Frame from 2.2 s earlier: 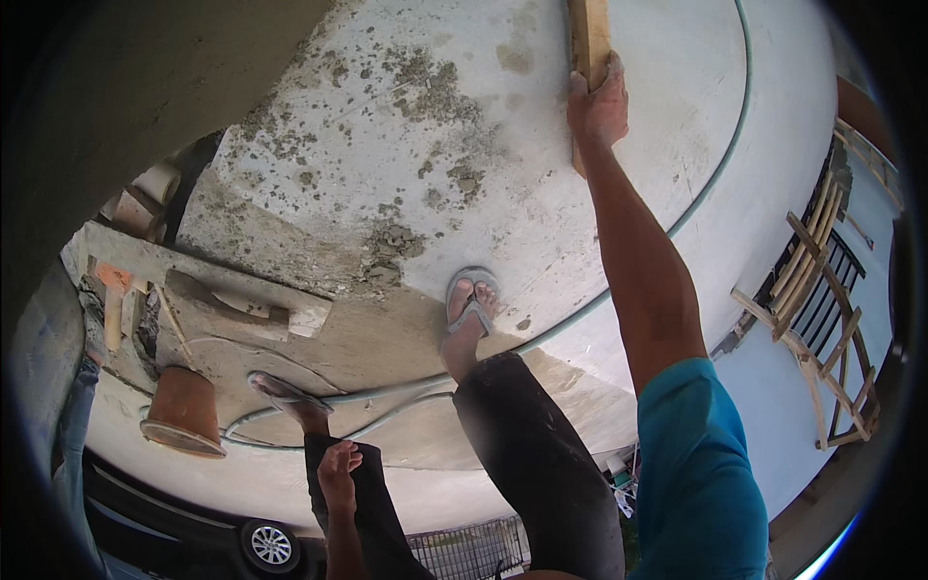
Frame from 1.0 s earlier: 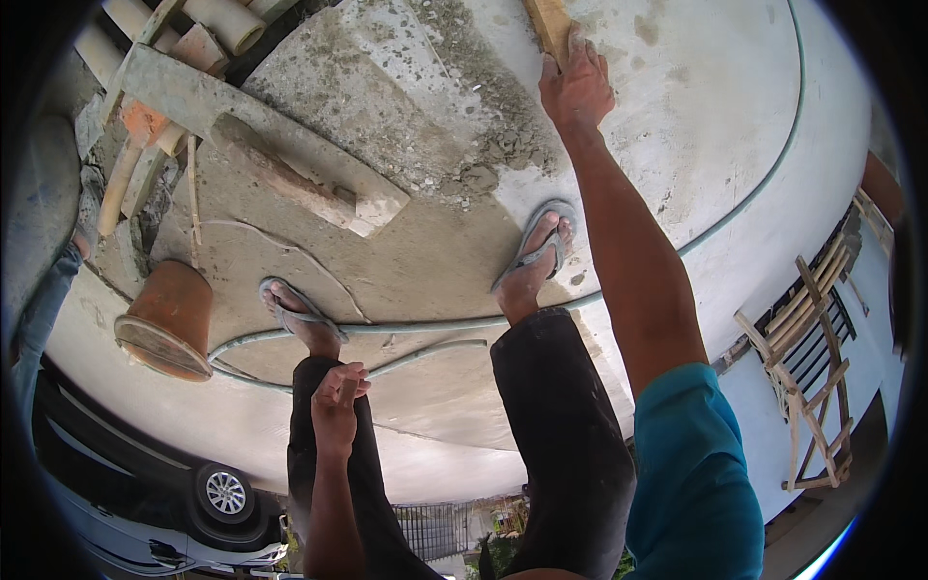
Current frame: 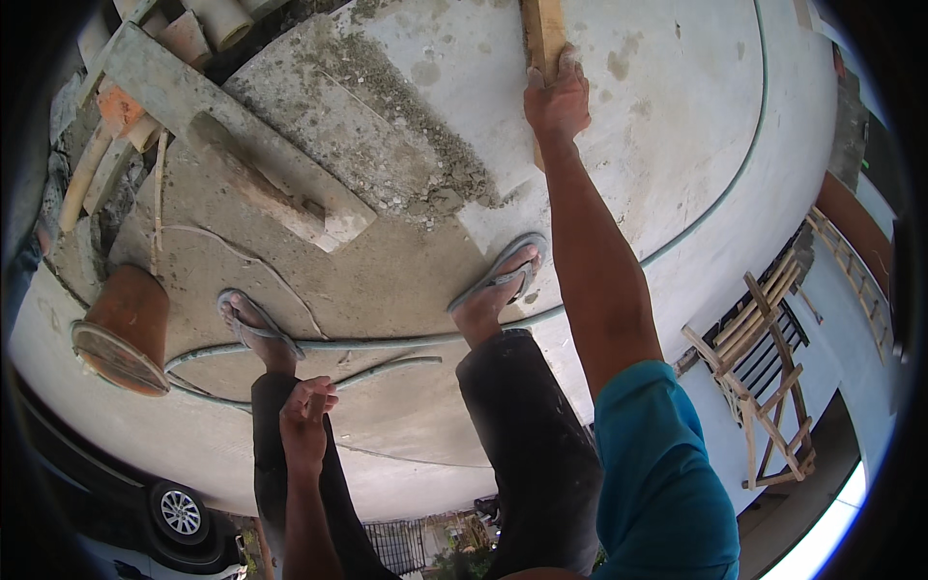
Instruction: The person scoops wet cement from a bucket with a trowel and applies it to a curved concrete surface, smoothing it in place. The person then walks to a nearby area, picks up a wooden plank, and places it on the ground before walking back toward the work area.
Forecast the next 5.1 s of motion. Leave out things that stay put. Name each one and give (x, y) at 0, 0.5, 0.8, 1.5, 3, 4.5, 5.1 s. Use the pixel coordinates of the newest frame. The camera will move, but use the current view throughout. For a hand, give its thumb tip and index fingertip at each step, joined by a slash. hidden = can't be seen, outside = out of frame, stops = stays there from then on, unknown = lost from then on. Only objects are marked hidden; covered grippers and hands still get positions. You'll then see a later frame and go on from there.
short wooden plank: (545, 43) (485, 67) (562, 51) (477, 77) (528, 170) (308, 170) (306, 125)
long plastering float with wooden handle: (235, 141) (235, 141) (235, 141) (235, 141) (235, 141) (156, 329) (154, 320)
left hand: (320, 385)/(329, 383) (318, 383)/(326, 380) (328, 385)/(336, 383) (318, 385)/(328, 382) (296, 193)/(252, 201) (257, 389)/(240, 375) (264, 393)/(247, 378)
right hand: (537, 74)/(568, 50) (488, 111)/(510, 72) (551, 78)/(586, 54) (478, 114)/(501, 77) (507, 189)/(547, 183) (331, 201)/(321, 158) (321, 159)/(326, 113)

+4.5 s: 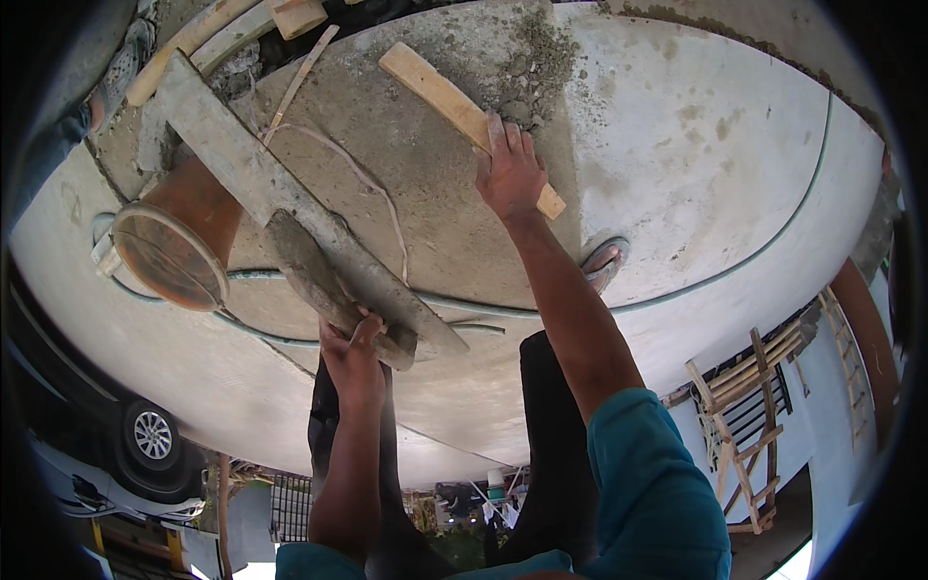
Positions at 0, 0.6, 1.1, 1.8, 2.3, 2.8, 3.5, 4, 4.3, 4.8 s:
short wooden plank: (473, 123) (494, 84) (497, 66) (527, 100) (551, 200) (572, 20) (559, 90) (528, 94) (569, 49) (554, 70)
long plastering float with wooden handle: (297, 225) (293, 214) (301, 215) (317, 210) (310, 196) (335, 207) (312, 210) (295, 215) (299, 201) (312, 196)
left hand: (377, 320)/(356, 301) (383, 325)/(361, 306) (385, 320)/(363, 299) (396, 311)/(371, 287) (394, 311)/(374, 287) (405, 310)/(382, 282) (389, 317)/(363, 290) (375, 312)/(351, 291) (390, 312)/(365, 287) (400, 304)/(377, 288)
right hand: (484, 158)/(492, 118) (494, 119)/(518, 83) (495, 98)/(519, 62) (541, 130)/(545, 92) (566, 213)/(569, 186) (571, 40)/(589, 9) (540, 86)/(590, 97) (503, 108)/(553, 99) (577, 76)/(595, 45) (544, 110)/(575, 85)

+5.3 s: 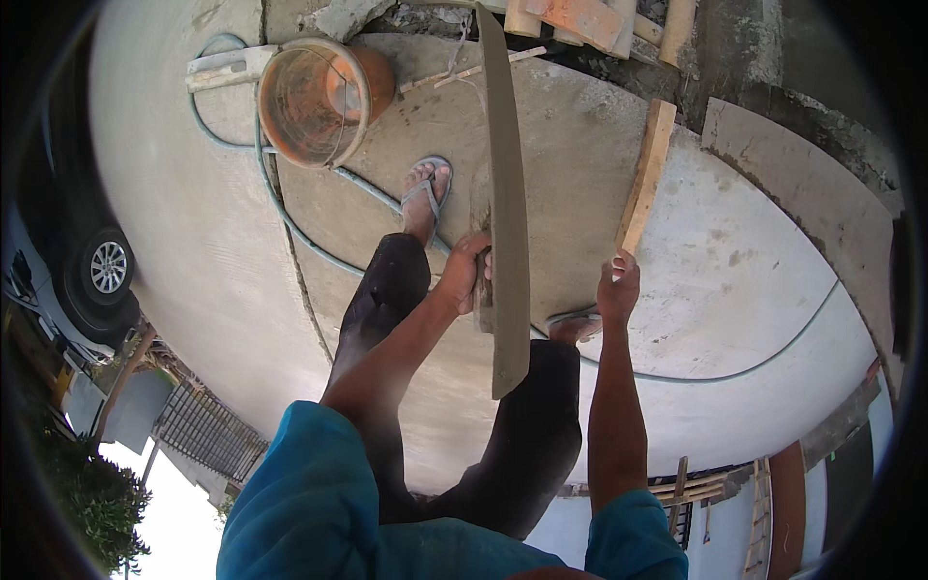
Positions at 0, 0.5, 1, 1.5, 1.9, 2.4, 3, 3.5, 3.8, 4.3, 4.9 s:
long plastering float with wooden handle: (505, 210) (407, 300) (262, 324) (365, 368) (567, 333) (544, 131) (560, 82) (560, 82) (560, 82) hidden hidden
left hand: (493, 237)/(504, 237) (412, 292)/(445, 298) (210, 271)/(252, 307) (337, 381)/(445, 338) (570, 353)/(552, 360) (569, 156)/(527, 145) (491, 255)/(483, 226) (617, 445)/(584, 384) (749, 485)/(740, 437) (865, 428)/(865, 421) unknown
right hand: (606, 264)/(620, 251) (541, 393)/(544, 378) (542, 455)/(550, 445) (521, 433)/(530, 404) (506, 459)/(545, 425) (468, 425)/(500, 412) (501, 437)/(519, 422) (565, 457)/(558, 441) (647, 476)/(655, 461) (765, 442)/(752, 425) (819, 434)/(816, 430)

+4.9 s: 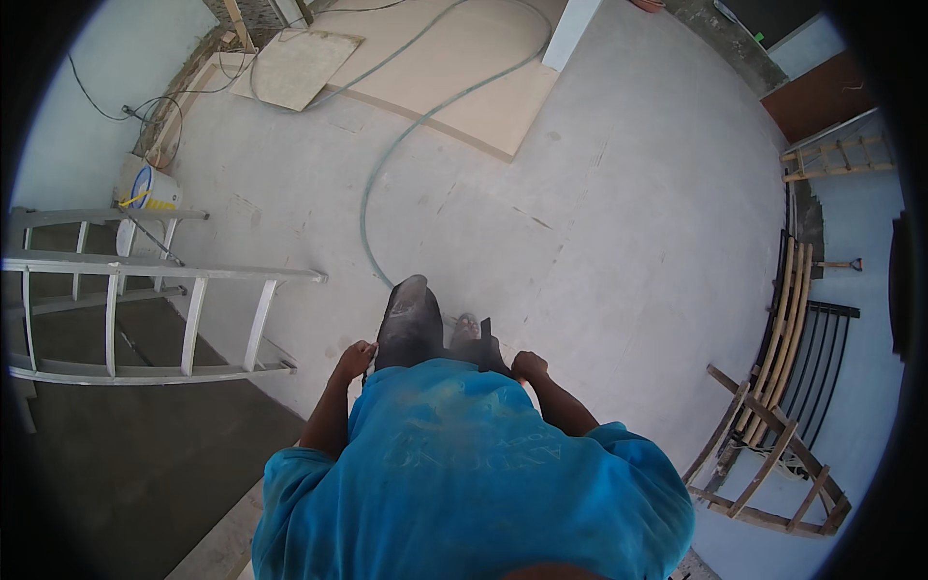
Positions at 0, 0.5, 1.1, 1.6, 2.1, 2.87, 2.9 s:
left hand: (376, 343)/(370, 356) (405, 201)/(390, 227) (392, 124)/(384, 133) (396, 111)/(387, 122) (425, 9)/(423, 22) outside outside
right hand: (517, 376)/(521, 372) (527, 282)/(529, 287) (528, 122)/(536, 138) (516, 99)/(515, 119) (492, 39)/(494, 52) outside outside

